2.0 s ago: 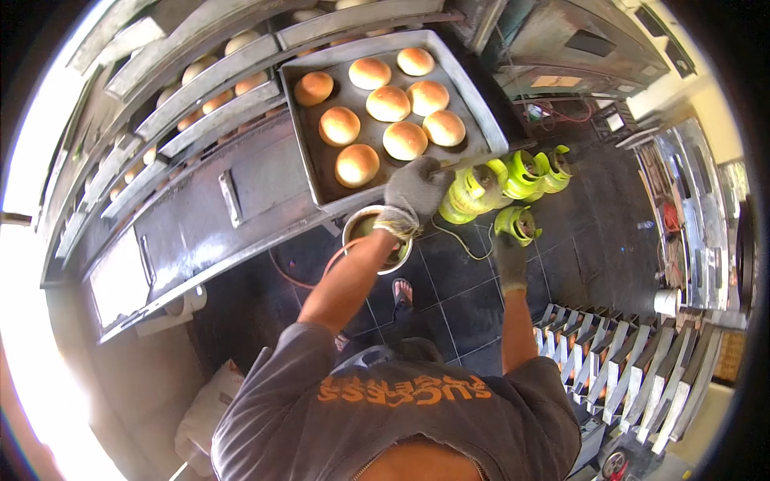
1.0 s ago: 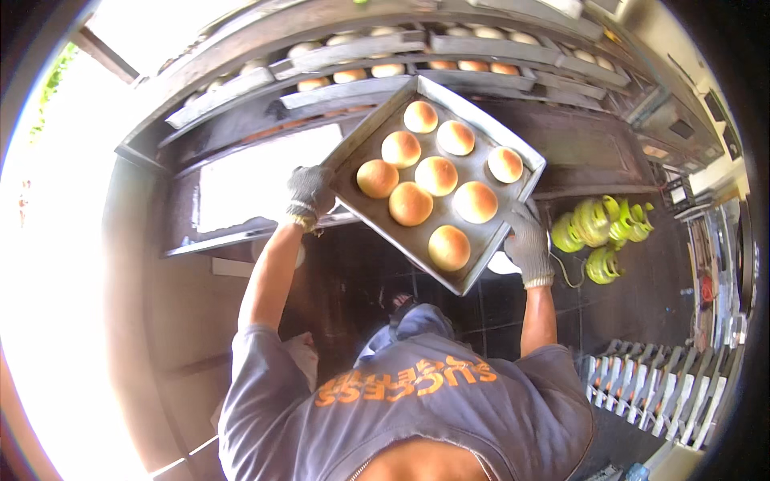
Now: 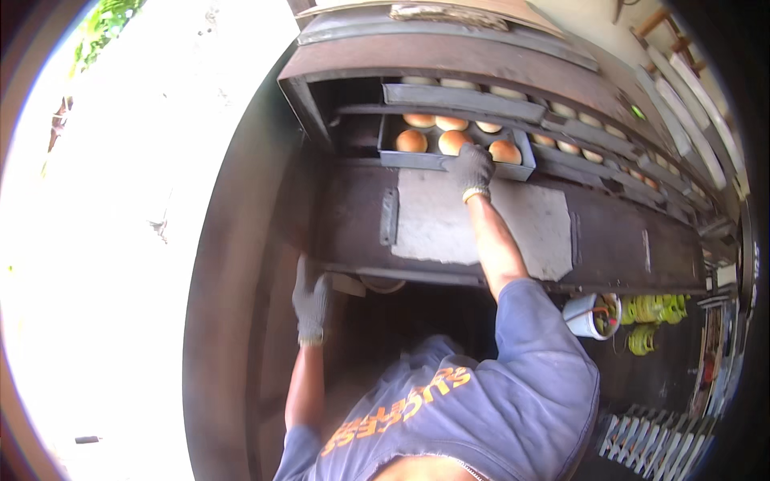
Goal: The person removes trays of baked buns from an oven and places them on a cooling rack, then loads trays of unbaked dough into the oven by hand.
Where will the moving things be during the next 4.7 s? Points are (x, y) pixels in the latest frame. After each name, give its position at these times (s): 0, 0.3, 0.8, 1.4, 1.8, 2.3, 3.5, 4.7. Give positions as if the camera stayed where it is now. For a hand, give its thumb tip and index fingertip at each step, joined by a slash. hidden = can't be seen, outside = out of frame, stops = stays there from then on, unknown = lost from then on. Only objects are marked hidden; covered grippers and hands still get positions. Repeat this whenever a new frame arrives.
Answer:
metal tray of golden buns: (455, 142) (440, 136) (441, 132) (441, 132) (441, 132) hidden hidden hidden
large oven door with handle and oval windows: (565, 234) (565, 234) (565, 234) (565, 234) (565, 234) (606, 167) stops
narrow green-edged oven door: hidden hidden hidden hidden hidden (635, 224) (589, 212) (565, 252)
left hand: (325, 273)/(304, 253) (314, 385)/(303, 379) (382, 393)/(380, 390) (564, 304)/(569, 302) (593, 269)/(593, 268) (636, 179)/(624, 145) (545, 194)/(548, 198) (456, 349)/(454, 347)
right hand: (445, 161)/(463, 156) (433, 136)/(445, 121) (469, 228)/(470, 212) (628, 301)/(623, 305) (663, 271)/(653, 274) (676, 189)/(675, 174) (621, 212)/(620, 213) (535, 301)/(537, 302)

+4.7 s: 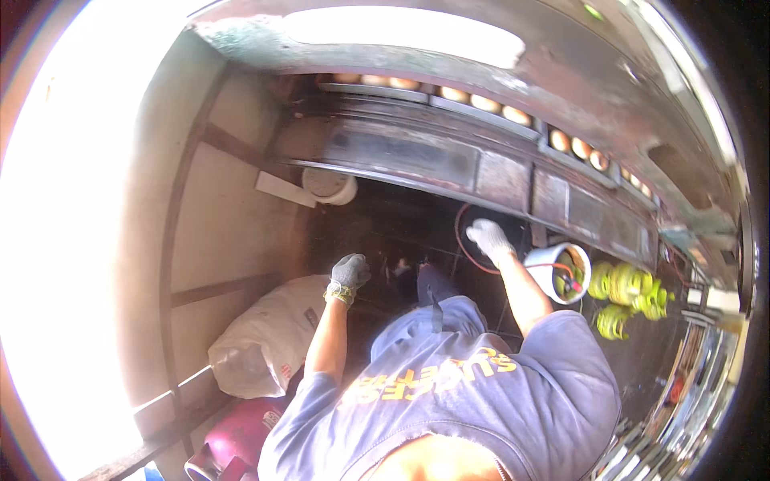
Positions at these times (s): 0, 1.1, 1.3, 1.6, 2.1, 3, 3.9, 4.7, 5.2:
metal tray of pale golden buns: (373, 85) (311, 155) (310, 166) (362, 116) (358, 104) (374, 87) stops
metal tray of golden buns: (484, 109) (484, 109) (484, 109) (484, 109) (484, 109) (484, 109) (470, 162) (483, 157) (479, 127)
left hand: (360, 257)/(363, 257) (299, 204)/(304, 205) (277, 195)/(281, 195) (319, 159)/(322, 152) (286, 219)/(284, 212) (349, 335)/(347, 334) (460, 207)/(463, 209) (390, 248)/(392, 238) (366, 306)/(365, 306)
right hand: (470, 229)/(474, 232) (369, 179)/(378, 173) (359, 208)/(356, 203) (384, 152)/(384, 150) (373, 117)/(383, 113) (492, 248)/(493, 244) (492, 223)/(490, 212) (497, 207)/(488, 202) (486, 139)/(495, 143)

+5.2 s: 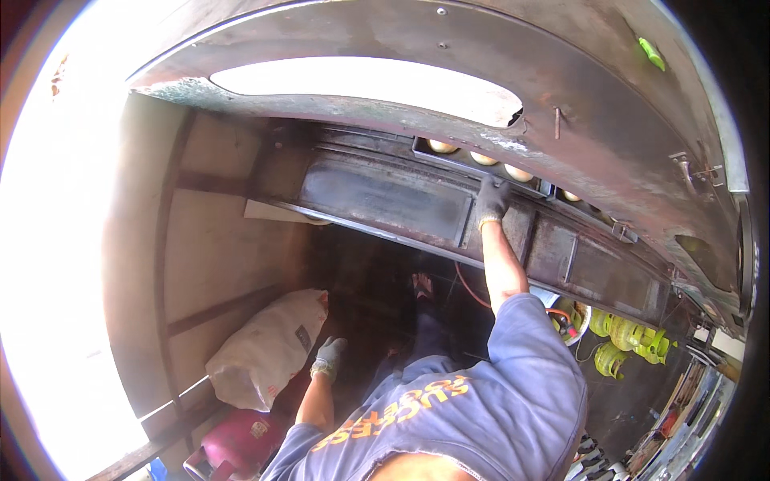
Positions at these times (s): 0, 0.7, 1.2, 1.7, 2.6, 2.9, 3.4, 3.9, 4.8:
narrow green-edged oven door: (525, 236) (525, 236) (525, 236) (525, 236) (551, 211) (546, 197) (546, 197) (546, 197) hidden
metal tray of golden buns: (481, 162) (491, 149) (491, 149) (491, 149) hidden hidden hidden hidden hidden
left hand: (343, 342)/(344, 339) (364, 356)/(365, 347) (372, 444)/(368, 437) (455, 303)/(461, 302) (523, 180)/(522, 169) (485, 258)/(483, 249) (389, 418)/(387, 419) (354, 468)/(364, 468) (417, 476)/(419, 468)
right hand: (488, 177)/(500, 179) (459, 359)/(464, 352) (490, 397)/(496, 391) (562, 331)/(564, 331) (601, 222)/(590, 220) (583, 335)/(584, 331) (512, 346)/(515, 348) (368, 383)/(371, 369) outside

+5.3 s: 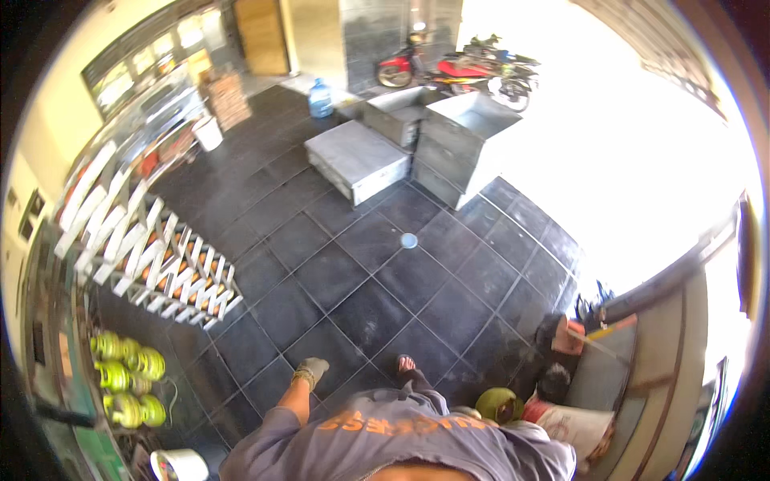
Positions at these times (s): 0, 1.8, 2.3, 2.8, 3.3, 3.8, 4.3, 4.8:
left hand: (329, 365)/(327, 366) (223, 192)/(223, 196) (221, 140)/(221, 142) (221, 128)/(223, 134) (240, 87)/(239, 90) (251, 81)/(251, 84) (255, 68)/(255, 71) (255, 63)/(257, 65)
right hand: (451, 410)/(450, 413) (289, 141)/(291, 142) (288, 130)/(289, 131) (278, 99)/(278, 101) (286, 96)/(287, 98) (283, 58)/(284, 60) (288, 59)/(289, 61) (272, 45)/(273, 46)

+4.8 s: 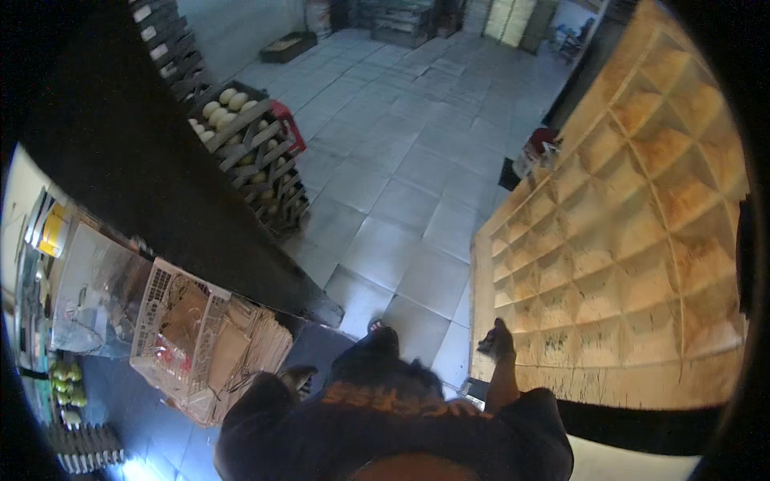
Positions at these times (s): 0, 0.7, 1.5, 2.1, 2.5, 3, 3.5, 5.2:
left hand: (316, 371)/(313, 380) (370, 344)/(379, 348) (408, 390)/(398, 389) (387, 461)/(390, 460) outside outside outside unknown
right hand: (500, 318)/(491, 334) (440, 231)/(454, 235) (387, 272)/(399, 268) (292, 394)/(302, 385) (200, 468)/(204, 464) (191, 444)/(198, 442) (135, 462)/(138, 461) (100, 467)/(102, 465)

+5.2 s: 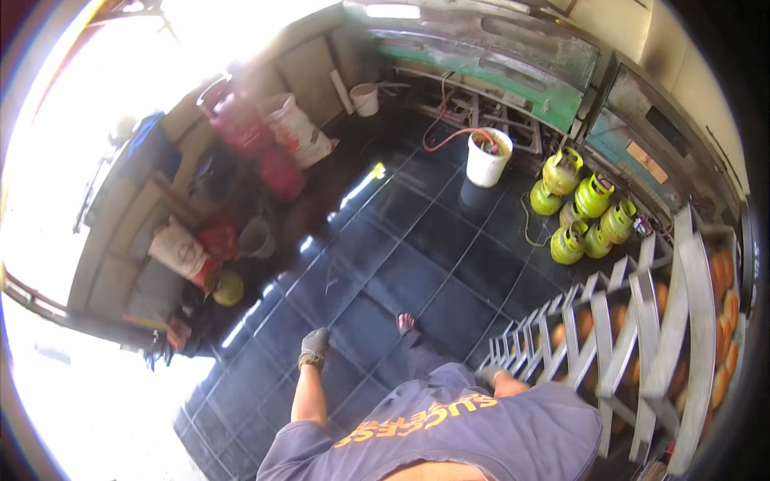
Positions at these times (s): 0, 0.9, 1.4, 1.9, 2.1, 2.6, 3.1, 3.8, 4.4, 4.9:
narrow green-edged oven door: (463, 63) (463, 63) (463, 63) (463, 63) (445, 60) (447, 70) (449, 78) stops
left hand: (323, 340)/(324, 341) (328, 144)/(325, 151) (371, 105)/(371, 106) (404, 64)/(404, 71) (410, 59)/(410, 64) (424, 56)/(426, 62) (416, 81)/(417, 86) (336, 117)/(336, 121) (370, 107)/(370, 109) (414, 83)/(414, 84)
right hand: (473, 378)/(475, 377) (427, 178)/(426, 185) (453, 106)/(451, 109) (477, 67)/(474, 69) (471, 57)/(469, 65) (469, 69)/(471, 73) (456, 84)/(457, 87) (417, 72)/(420, 75) (499, 83)/(502, 84) (512, 104)/(518, 105)

